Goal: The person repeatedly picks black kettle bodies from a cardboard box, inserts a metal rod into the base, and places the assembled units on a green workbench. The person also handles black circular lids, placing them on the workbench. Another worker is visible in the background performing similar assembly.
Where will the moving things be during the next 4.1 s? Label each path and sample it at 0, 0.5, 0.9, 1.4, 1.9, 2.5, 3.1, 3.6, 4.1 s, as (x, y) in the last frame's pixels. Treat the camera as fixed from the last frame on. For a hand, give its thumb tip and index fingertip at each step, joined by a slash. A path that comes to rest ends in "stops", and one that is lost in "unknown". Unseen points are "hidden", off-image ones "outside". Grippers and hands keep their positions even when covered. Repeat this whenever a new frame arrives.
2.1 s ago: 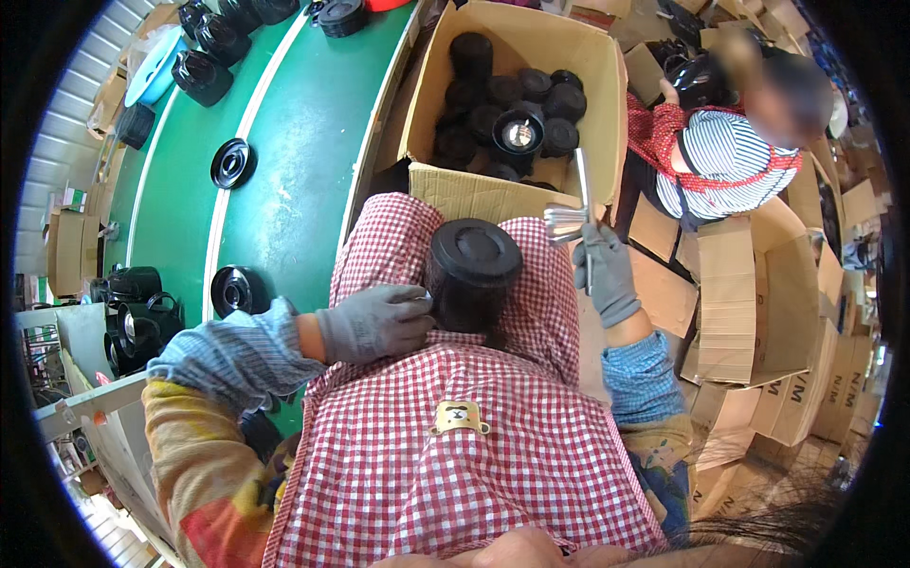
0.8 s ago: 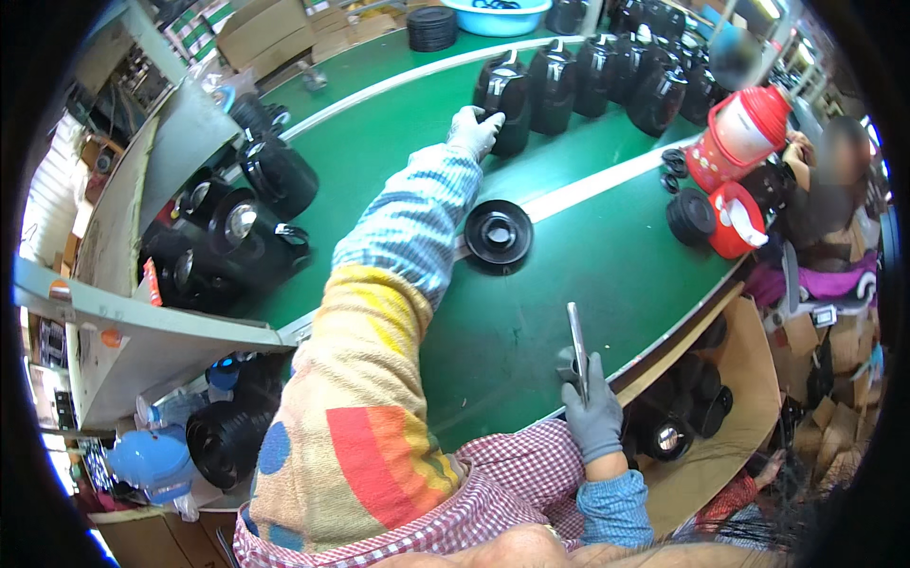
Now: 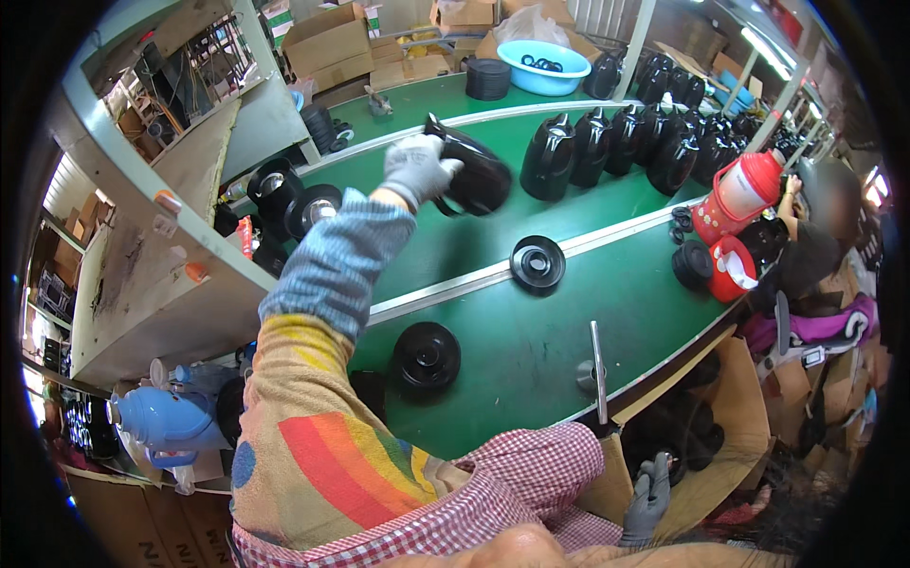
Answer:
metal T-handle wrench: (596, 372) (596, 372) (598, 368) (645, 478) (612, 548) (609, 548) (645, 541) (627, 534) (638, 549)
black kettle body: (469, 173) (608, 538) (561, 553) (571, 554) stops
left hand: (458, 165)/(438, 153) (566, 507)/(583, 501) (584, 417)/(611, 403) (625, 457)/(627, 440) (602, 546)/(607, 531) (608, 537)/(594, 524) outside outside outside/(604, 566)
right hand: (640, 479)/(660, 456) outside/(656, 545) outside/(587, 552) (648, 537)/(687, 506) (607, 563)/(622, 539) outside/(635, 518) (688, 562)/(654, 516) (653, 510)/(612, 516) (602, 556)/(625, 545)

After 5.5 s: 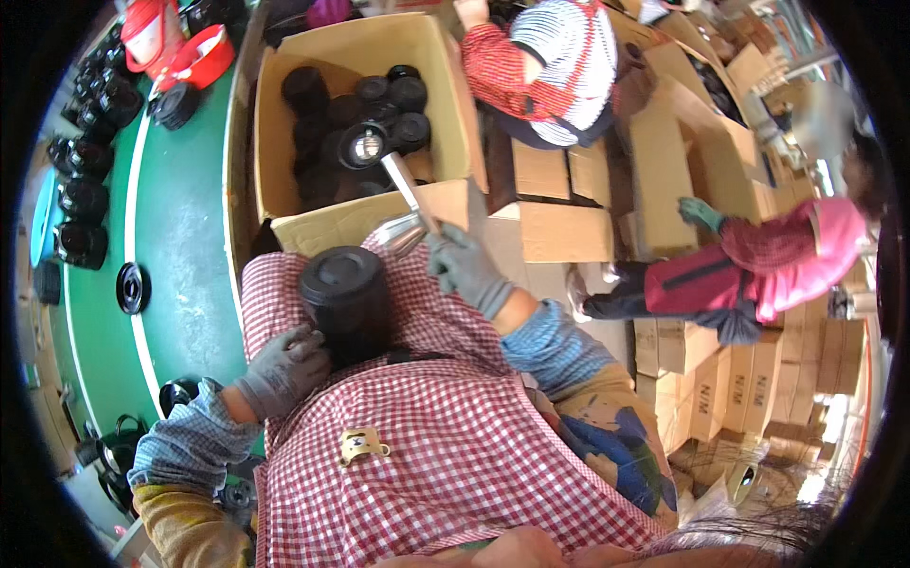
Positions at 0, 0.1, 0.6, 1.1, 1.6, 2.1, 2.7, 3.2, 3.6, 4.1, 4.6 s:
metal T-handle wrench: (411, 206) (393, 228) (373, 219) (371, 218) (203, 231) (200, 247) stops
black kettle body: (348, 302) (334, 289) (133, 215) (106, 193) stops
black kettle body: (121, 444) (121, 444) (121, 444) (121, 444) (121, 444) (122, 439) (283, 343) (362, 340) (299, 332) (308, 354) (312, 354)
left hand: (313, 376)/(322, 368) (305, 349)/(305, 336) (127, 250)/(136, 239) (106, 199)/(113, 205) (111, 267)/(95, 270) (133, 426)/(122, 432) (285, 347)/(271, 341) (329, 343)/(324, 304) (229, 341)/(258, 319) (253, 331)/(283, 312) (248, 331)/(278, 310)
right hand: (428, 238)/(421, 230) (410, 251)/(401, 246) (400, 232)/(396, 232) (398, 234)/(396, 224) (234, 229)/(228, 206) (263, 211)/(248, 189) (343, 270)/(311, 184) (316, 279)/(303, 241) (355, 352)/(342, 237) (366, 384)/(329, 305) (377, 386)/(343, 307)

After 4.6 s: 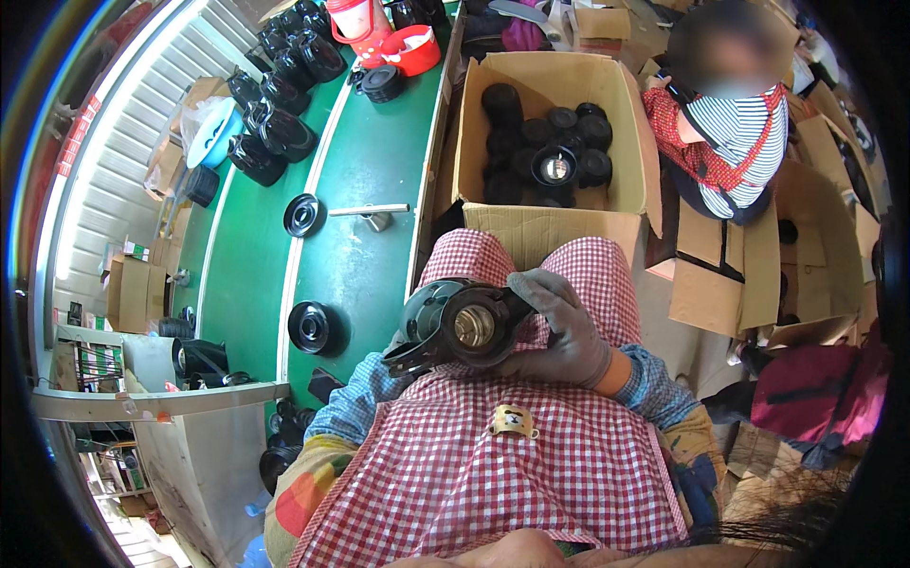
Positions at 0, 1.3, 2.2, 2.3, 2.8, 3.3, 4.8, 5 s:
black kettle body: (458, 325) (535, 294) (503, 295) (497, 295) (482, 259) (482, 259) (487, 287) (508, 302)
black round lid: (303, 216) (303, 216) (303, 216) (303, 216) (287, 209) (541, 231) (501, 275) (520, 297)
left hand: (393, 297)/(428, 291) (542, 334)/(538, 317) (283, 280)/(274, 273) (305, 254)/(289, 242) (280, 214)/(288, 215) (451, 202)/(469, 189) (501, 282)/(494, 218) (522, 342)/(536, 258)
right hand: (504, 375)/(512, 284) (548, 286)/(536, 273) (543, 297)/(536, 271) (545, 296)/(539, 270) (566, 239)/(563, 198) (540, 257)/(538, 218) (519, 281)/(506, 249) (530, 263)/(521, 238)

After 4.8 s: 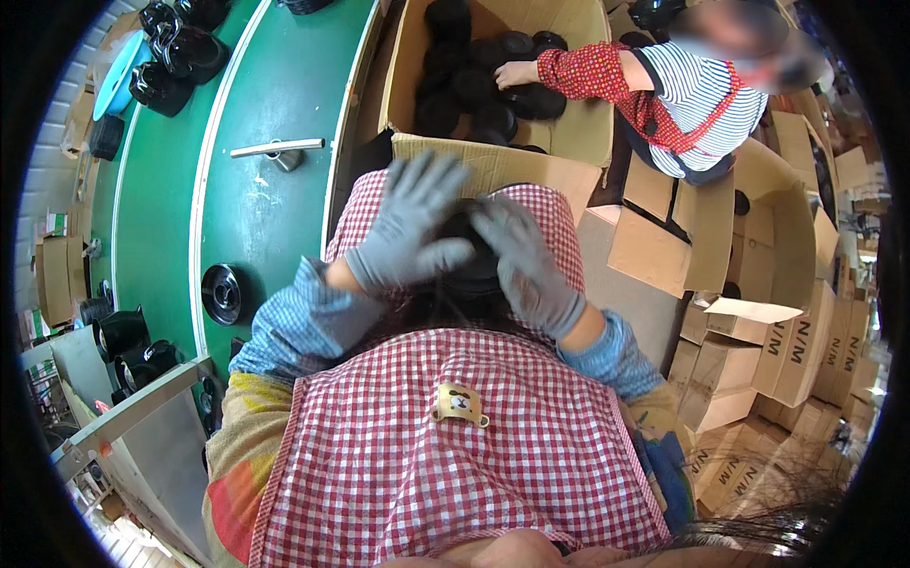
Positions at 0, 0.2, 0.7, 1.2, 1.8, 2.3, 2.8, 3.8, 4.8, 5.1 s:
metal T-handle wrench: (279, 151) (279, 151) (279, 151) (279, 151) (279, 151) (279, 151) (279, 151) (474, 216) (462, 203) (491, 228)
black kettle body: (466, 281) (492, 300) (476, 288) (456, 282) (467, 266) (466, 276) (450, 270) (465, 275) stops
black round lid: (469, 244) (492, 274) (479, 252) (461, 260) (468, 251) (474, 239) (453, 243) (460, 250) stops
left hand: (470, 255)/(462, 166) (496, 334)/(516, 227) (483, 288)/(489, 196) (486, 196)/(485, 185) (516, 231)/(519, 217) (510, 235)/(510, 222) (495, 228)/(497, 213) (433, 225)/(422, 211) (476, 181)/(459, 193) (478, 209)/(489, 174)
right hand: (496, 258)/(476, 208) (508, 232)/(492, 193) (489, 260)/(492, 204) (462, 319)/(431, 225) (485, 294)/(447, 259) (462, 310)/(418, 278) (476, 319)/(425, 276) (512, 229)/(493, 184) (493, 321)/(435, 228) (554, 185)/(470, 155)

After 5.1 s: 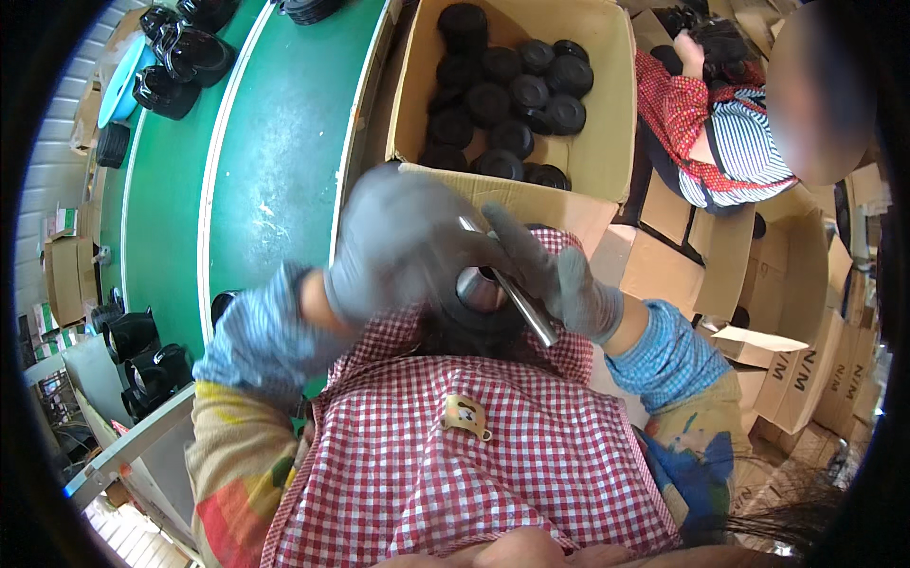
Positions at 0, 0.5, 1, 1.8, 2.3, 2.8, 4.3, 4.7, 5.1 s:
metal T-handle wrench: (498, 284) (476, 250) (509, 250) (429, 117) (283, 176) stops
black kettle body: (476, 318) (476, 318) (476, 318) (306, 186) (154, 149) (151, 131) stops
black kettle body: (132, 335) (132, 335) (132, 335) (132, 335) (132, 335) (132, 335) (488, 321) (472, 298) (450, 297)
left hand: (484, 269)/(497, 231) (568, 361)/(557, 339) (475, 336)/(467, 330) (291, 262)/(288, 244) (159, 153)/(168, 157) (127, 225)/(113, 234) (439, 376)/(449, 355) (442, 343)/(452, 323) (450, 244)/(471, 232)
right hand: (563, 256)/(478, 209) (469, 204)/(444, 232) (516, 273)/(531, 239) (467, 138)/(473, 141) (347, 170)/(349, 147) (500, 185)/(497, 180) (489, 280)/(447, 262) (564, 134)/(553, 132) (511, 153)/(515, 153)

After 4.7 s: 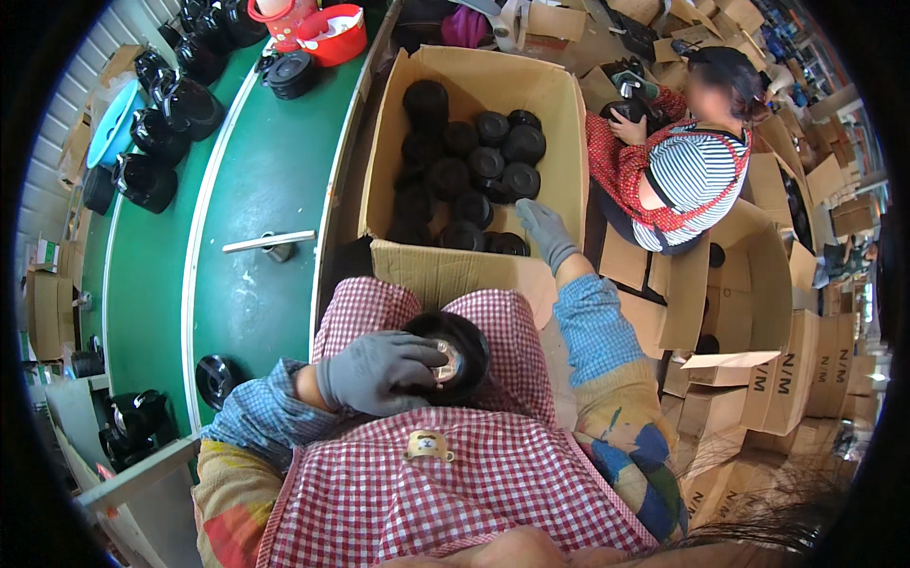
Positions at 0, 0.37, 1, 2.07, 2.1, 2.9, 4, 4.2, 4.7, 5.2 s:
black kettle body: (444, 358) (423, 358) (446, 347) stops
stack of black round lids: (461, 237) (461, 237) (438, 226) (453, 191) (445, 177) (278, 190) (280, 198) stops
black round lid: hidden hidden hidden hidden hidden (267, 177) (473, 323) (468, 347) (469, 356) (467, 355)
left hand: (417, 396)/(426, 378) (421, 309)/(439, 298) (458, 252)/(456, 253) (446, 232)/(429, 190) (433, 217)/(420, 170) (281, 214)/(280, 177) (438, 293)/(470, 296) (444, 317)/(467, 320) (443, 332)/(465, 330) (441, 348)/(463, 327)
right hand: (520, 202)/(511, 202) (474, 224)/(479, 223) (417, 226)/(417, 221) (485, 181)/(473, 190) (481, 167)/(465, 174) (447, 185)/(439, 190) (519, 339)/(487, 312) (502, 347)/(489, 338) (486, 346)/(500, 349) (493, 334)/(473, 314)

